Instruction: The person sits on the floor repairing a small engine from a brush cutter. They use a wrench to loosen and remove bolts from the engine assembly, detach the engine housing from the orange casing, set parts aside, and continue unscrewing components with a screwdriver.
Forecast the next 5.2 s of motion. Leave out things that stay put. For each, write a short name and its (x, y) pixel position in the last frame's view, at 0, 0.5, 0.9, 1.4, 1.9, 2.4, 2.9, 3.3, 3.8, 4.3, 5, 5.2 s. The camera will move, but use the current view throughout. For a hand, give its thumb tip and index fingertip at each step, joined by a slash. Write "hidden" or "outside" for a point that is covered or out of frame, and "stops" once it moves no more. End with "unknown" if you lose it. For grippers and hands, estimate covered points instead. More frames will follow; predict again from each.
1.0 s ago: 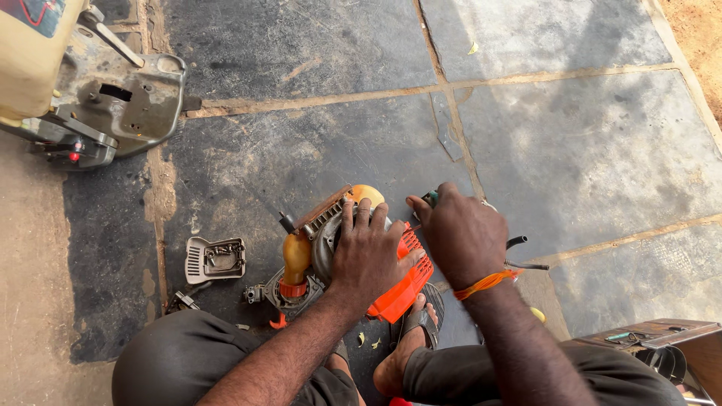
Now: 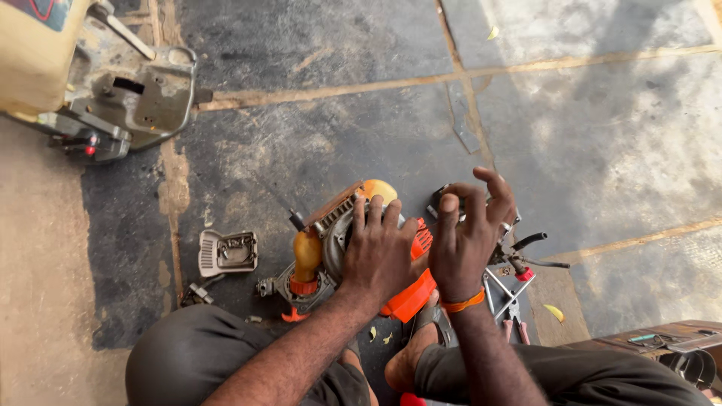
teal T-handle wrench: (453, 218) (455, 230) (447, 236) (447, 233) (472, 237) (465, 234) (468, 236) (461, 226) (468, 225) (453, 219) (446, 194) (449, 194)
right hand: (442, 196)/(444, 197) (464, 212)/(457, 213) (419, 227)/(467, 198) (459, 232)/(438, 235) (462, 225)/(473, 190) (441, 225)/(452, 216) (450, 244)/(474, 233) (476, 214)/(484, 183) (480, 210)/(490, 174) (450, 200)/(485, 201) (431, 188)/(464, 187) (430, 173)/(454, 188)

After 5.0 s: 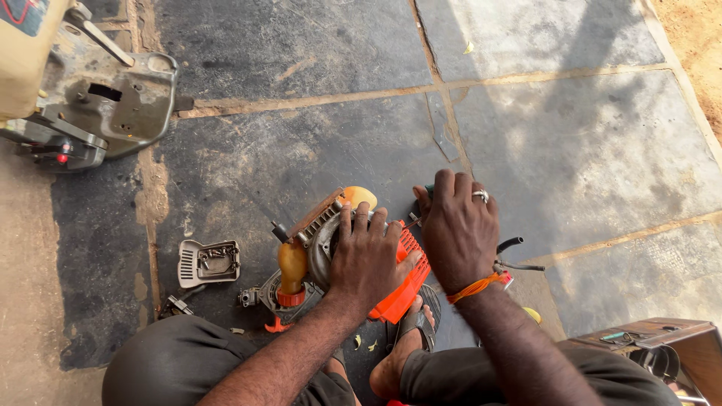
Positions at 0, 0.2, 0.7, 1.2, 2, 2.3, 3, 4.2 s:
teal T-handle wrench: (426, 198) (430, 199) (440, 204) (429, 200) (446, 208) (424, 235) (438, 221) (433, 217)
left hand: (416, 256)/(390, 222) (412, 263)/(392, 225) (422, 261)/(390, 223) (421, 262)/(394, 221) (424, 261)/(390, 224) (417, 253)/(389, 226) (419, 257)/(389, 224) (393, 231)/(390, 212)
right hand: (413, 192)/(443, 192) (411, 179)/(434, 192) (419, 187)/(433, 176) (418, 222)/(405, 169) (408, 206)/(454, 193) (381, 239)/(435, 206) (427, 225)/(433, 187) (444, 243)/(440, 199)

